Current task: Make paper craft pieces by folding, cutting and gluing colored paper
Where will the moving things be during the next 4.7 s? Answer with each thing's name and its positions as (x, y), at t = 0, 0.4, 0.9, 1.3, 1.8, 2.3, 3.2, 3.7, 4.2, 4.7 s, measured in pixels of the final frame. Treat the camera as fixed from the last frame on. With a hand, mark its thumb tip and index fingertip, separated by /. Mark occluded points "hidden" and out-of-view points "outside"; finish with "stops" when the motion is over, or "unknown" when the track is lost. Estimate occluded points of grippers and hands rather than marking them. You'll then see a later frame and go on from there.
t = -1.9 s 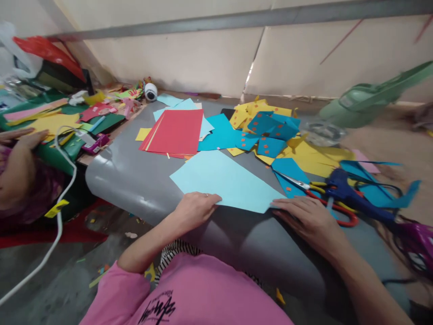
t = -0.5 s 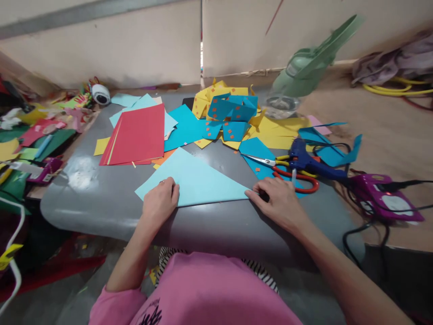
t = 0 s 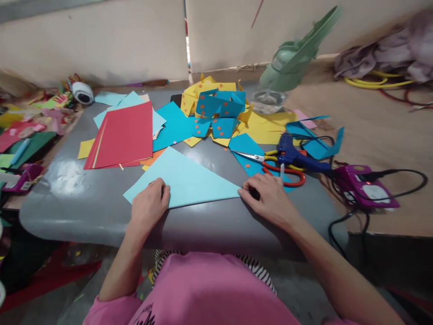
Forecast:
left hand: (165, 186)/(163, 191) (164, 189)/(163, 193) (165, 186)/(162, 190) (166, 186)/(162, 190) (170, 189)/(180, 188) (208, 206)/(211, 192) (201, 203)/(208, 194) (213, 209)/(210, 194) (203, 203)/(213, 200) (201, 204)/(209, 202)
right hand: (241, 188)/(248, 194) (239, 190)/(244, 193) (240, 189)/(247, 197) (240, 193)/(248, 199) (240, 196)/(234, 193) (241, 203)/(238, 193) (227, 204)/(226, 198) (226, 203)/(223, 203) (213, 211)/(215, 206) (210, 212)/(213, 204)

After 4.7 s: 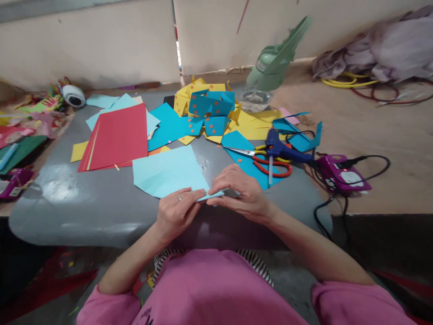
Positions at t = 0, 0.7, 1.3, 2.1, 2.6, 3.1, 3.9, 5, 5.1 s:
light blue paper sheet: (173, 172) (170, 173) (174, 178) (174, 181) (175, 181) (175, 181) (173, 179) (179, 167) (180, 167)
left hand: (198, 197)/(206, 194) (194, 197)/(203, 194) (178, 200)/(179, 192) (150, 187)/(149, 177) (151, 188)/(153, 179) (152, 186)/(153, 178) (141, 188)/(137, 178) (167, 186)/(187, 183) (166, 186)/(187, 183)
right hand: (207, 202)/(209, 195) (206, 201)/(207, 197) (225, 215)/(225, 216) (230, 204)/(228, 207) (230, 204)/(229, 208) (231, 204)/(229, 208) (230, 203)/(227, 208) (185, 215)/(185, 188) (177, 215)/(182, 187)

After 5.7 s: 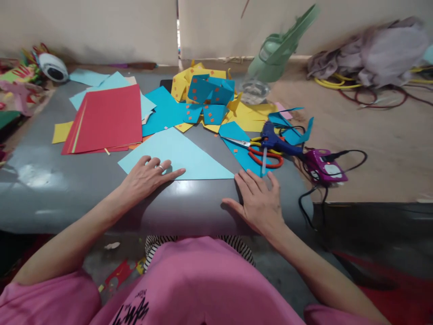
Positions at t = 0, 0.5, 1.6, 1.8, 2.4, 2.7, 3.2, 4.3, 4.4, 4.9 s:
light blue paper sheet: (176, 155) (177, 155) (175, 170) (178, 179) (241, 139) (224, 169) (195, 135) (218, 53) (206, 118) (193, 173)
left hand: (159, 171)/(182, 169) (231, 207)/(216, 174) (184, 215)/(187, 194) (171, 199)/(182, 196) (158, 146)/(168, 157) (170, 132)/(189, 162) (171, 138)/(174, 135) (138, 94)/(134, 101) (139, 121)/(138, 119) (147, 187)/(160, 185)
right hand: (222, 196)/(233, 173) (216, 189)/(215, 176) (217, 217)/(208, 207) (227, 208)/(213, 211) unknown

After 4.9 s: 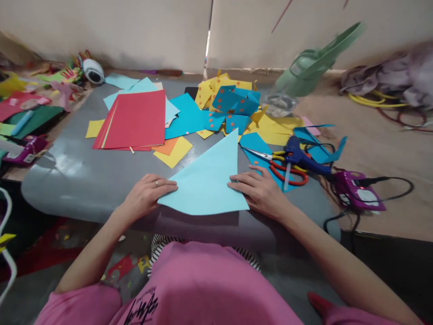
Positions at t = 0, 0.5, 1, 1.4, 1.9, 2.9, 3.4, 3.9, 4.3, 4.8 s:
light blue paper sheet: (210, 181) (212, 164) (212, 164) (211, 164) (210, 164) (210, 162) (210, 164) (210, 163) (211, 165) (206, 174)
left hand: (164, 189)/(176, 188) (174, 170)/(165, 174) (174, 168)/(168, 171) (173, 170)/(169, 169) (172, 171)/(171, 164) (225, 228)/(220, 186) (184, 223)/(178, 178) (207, 217)/(201, 180) (202, 220)/(197, 180) (184, 204)/(181, 185)
right hand: (239, 186)/(228, 186) (229, 177)/(242, 185) (229, 179)/(241, 185) (229, 180)/(240, 185) (232, 178)/(241, 186) (230, 187)/(217, 186) (231, 185)/(219, 183) (203, 198)/(200, 183) (230, 205)/(237, 184) (226, 202)/(231, 196)

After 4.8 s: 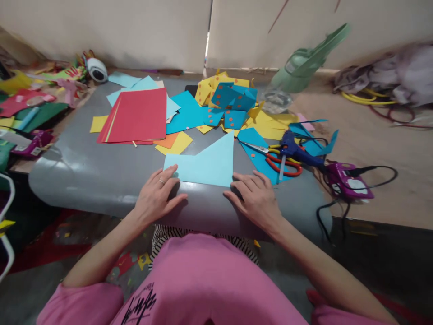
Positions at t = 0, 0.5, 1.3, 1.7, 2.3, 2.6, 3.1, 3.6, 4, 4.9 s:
light blue paper sheet: (206, 165) (206, 161) (213, 134) (205, 145) (208, 147) (204, 156) (210, 164) (216, 168) (216, 186) (217, 186)
left hand: (185, 193)/(182, 176) (175, 167)/(178, 162) (209, 169)/(204, 171) (202, 177)/(195, 183) (199, 179)/(192, 184) (189, 160)/(188, 163) (193, 143)/(187, 153) (196, 146)/(192, 153) (248, 144)/(231, 152) (249, 134)/(226, 145)
right hand: (225, 192)/(230, 186) (243, 177)/(251, 155) (210, 155)/(208, 163) (280, 96)/(254, 120) (284, 110)/(267, 117) (268, 121)/(262, 130) (270, 121)/(260, 130) (272, 120)/(262, 137) (247, 131)/(246, 147) (236, 146)/(238, 156)

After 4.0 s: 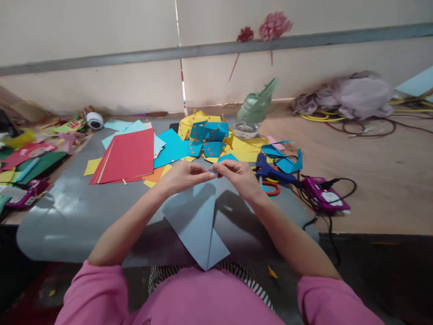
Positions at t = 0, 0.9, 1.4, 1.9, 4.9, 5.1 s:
light blue paper sheet: (194, 217) (196, 215) (201, 218) (198, 204) (192, 185) (196, 184)
scissors with red and yellow handles: (266, 184) (266, 184) (266, 184) (266, 184) (266, 184) (243, 179)
left hand: (215, 174)/(206, 181) (214, 166)/(199, 176) (216, 159)/(204, 163) (207, 172)/(197, 177) (182, 210)/(191, 205) (174, 195)/(185, 192)
right hand: (212, 164)/(217, 176) (206, 177)/(212, 183) (205, 180)/(215, 186) (210, 170)/(216, 177) (256, 177)/(254, 176) (255, 177)/(253, 177)

